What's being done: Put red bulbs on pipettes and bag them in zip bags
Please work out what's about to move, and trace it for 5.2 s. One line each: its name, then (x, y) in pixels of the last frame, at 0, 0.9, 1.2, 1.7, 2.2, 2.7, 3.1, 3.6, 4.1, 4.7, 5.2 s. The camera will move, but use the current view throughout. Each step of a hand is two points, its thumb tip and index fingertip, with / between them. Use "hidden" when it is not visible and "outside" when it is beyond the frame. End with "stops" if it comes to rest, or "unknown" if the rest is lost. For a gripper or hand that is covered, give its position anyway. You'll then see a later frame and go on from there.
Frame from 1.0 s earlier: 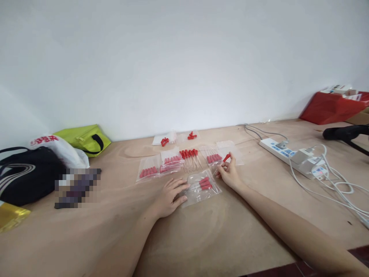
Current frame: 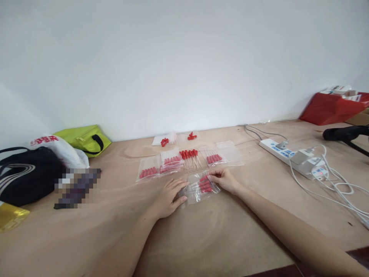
clear zip bag with pipettes: (201, 188) (201, 189) (201, 189) (201, 188) (201, 188) (201, 188) (202, 187) (215, 156) (212, 155) stops
clear zip bag: (230, 153) (230, 153) (230, 153) (230, 153) (230, 153) (230, 153) (230, 153) (230, 153) (230, 154) (218, 162) (197, 191)
pipette with red bulb: (198, 158) (217, 162) (224, 164) (215, 169) (201, 180) (196, 181) hidden hidden hidden hidden hidden
left hand: (186, 197)/(190, 185) (184, 198)/(186, 193) (186, 198)/(189, 189) (186, 198)/(189, 185) (186, 197)/(189, 183) (186, 198)/(191, 187) (185, 197)/(190, 183) (184, 196)/(185, 180) (184, 197)/(186, 182) (183, 191)/(186, 178) (184, 196)/(190, 187)

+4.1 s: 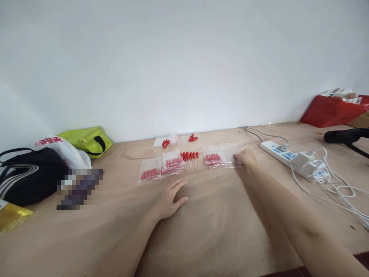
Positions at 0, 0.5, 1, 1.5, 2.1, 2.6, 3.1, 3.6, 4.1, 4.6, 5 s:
clear zip bag with pipettes: (213, 157) (213, 157) (213, 157) (216, 156) (221, 156) stops
clear zip bag: (231, 155) (219, 163) (198, 193) (200, 191) (199, 192) (201, 191) stops
pipette with red bulb: (197, 161) (197, 161) (197, 161) (197, 161) (199, 157) (223, 169) (223, 169) (217, 172) (205, 182) (204, 185) (202, 186)
left hand: (185, 198)/(187, 183) (184, 192)/(187, 179) (185, 197)/(191, 188) (185, 197)/(191, 189) (188, 204)/(193, 191) (189, 203)/(193, 190) (189, 202)/(193, 189) (189, 202)/(193, 188) (189, 201)/(193, 186) (189, 201)/(194, 186) (188, 201)/(193, 190)
right hand: (234, 156)/(238, 156) (216, 166)/(220, 169) (204, 169)/(204, 169) (212, 161)/(214, 162) (200, 159)/(200, 149) (223, 166)/(230, 158) (223, 165)/(231, 158) (219, 166)/(225, 162) (210, 182)/(213, 180) (210, 186)/(211, 180) (210, 184)/(207, 182)

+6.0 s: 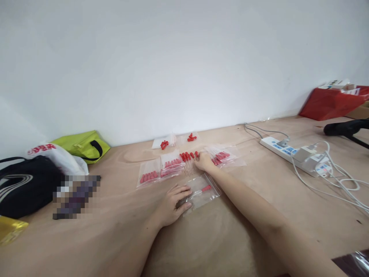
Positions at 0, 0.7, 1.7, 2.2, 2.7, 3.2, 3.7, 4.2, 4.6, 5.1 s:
pipette with red bulb: (205, 164) (221, 169) (198, 187) (198, 188) hidden hidden hidden hidden hidden hidden
pipette with red bulb: hidden (197, 162) (197, 162) (197, 162) (196, 160) (225, 169) (216, 173) (200, 185) (197, 185) hidden
left hand: (190, 205)/(194, 193) (190, 204)/(193, 194) (190, 203)/(193, 188) (190, 203)/(195, 192) (189, 206)/(193, 191) (190, 204)/(195, 191) (191, 204)/(193, 186) (190, 203)/(192, 185) (190, 204)/(195, 193) (189, 205)/(195, 192)

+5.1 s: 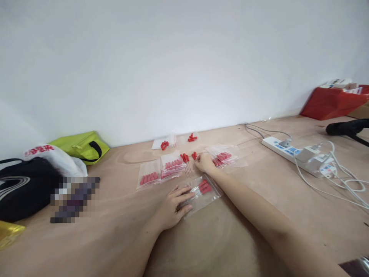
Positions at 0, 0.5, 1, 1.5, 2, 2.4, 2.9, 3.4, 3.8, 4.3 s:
pipette with red bulb: (197, 160) (223, 164) (223, 174) (221, 174) (209, 185) (203, 192) (201, 194) hidden hidden hidden
pipette with red bulb: (195, 162) (197, 164) (197, 164) (197, 164) (197, 164) (197, 164) (197, 164) (213, 154) (228, 170) (220, 175)
right hand: (196, 162)/(196, 163) (220, 168)/(224, 152) (219, 173)/(225, 159) (220, 171)/(225, 167) (213, 181)/(216, 177) (211, 185)/(212, 187) (205, 167)/(204, 165) (210, 158)/(212, 145) (228, 166)/(235, 159) (222, 171)/(225, 166)

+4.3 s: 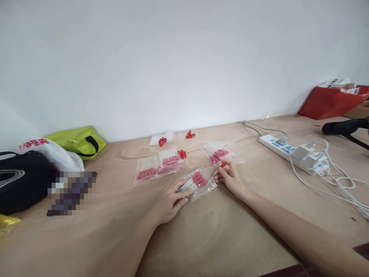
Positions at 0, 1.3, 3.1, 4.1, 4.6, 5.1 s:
clear zip bag: (197, 185) (197, 186) (205, 155) stops
clear zip bag: (235, 153) (235, 153) hidden (195, 170) (192, 193) (191, 197)
pipette with red bulb: (216, 172) (202, 189) hidden hidden hidden hidden
left hand: (185, 199)/(193, 193) (185, 199)/(193, 190) (185, 201)/(191, 188) (177, 186)/(178, 174) (183, 195)/(190, 190) (182, 196)/(189, 190)
right hand: (218, 167)/(221, 163) (209, 179)/(215, 181) (221, 155)/(223, 158) (201, 171)/(206, 172) (202, 205)/(212, 208) (182, 163)/(182, 156)

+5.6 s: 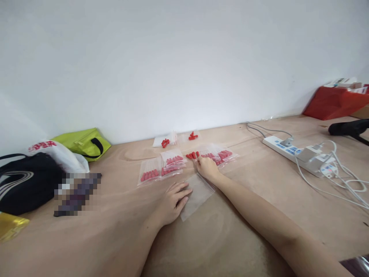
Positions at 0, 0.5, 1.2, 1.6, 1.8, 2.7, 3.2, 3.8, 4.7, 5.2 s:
pipette with red bulb: (199, 159) (225, 164) (228, 173) (226, 176) (227, 175) (213, 185) (209, 189) (197, 195) stops
left hand: (186, 197)/(194, 191) (187, 197)/(193, 192) (188, 204)/(194, 193) (188, 204)/(194, 193) (188, 204)/(194, 192) (190, 204)/(195, 189) (192, 205)/(197, 192) (192, 203)/(198, 191) (190, 202)/(193, 196) (188, 202)/(195, 196)
right hand: (196, 162)/(197, 163) (226, 154)/(228, 158) (227, 174)/(226, 178) (225, 178)/(223, 181) (227, 176)/(227, 180) (211, 189)/(213, 188) (210, 191)/(211, 189) (204, 194)/(204, 185) (207, 188)/(207, 191) (202, 163)/(199, 164)

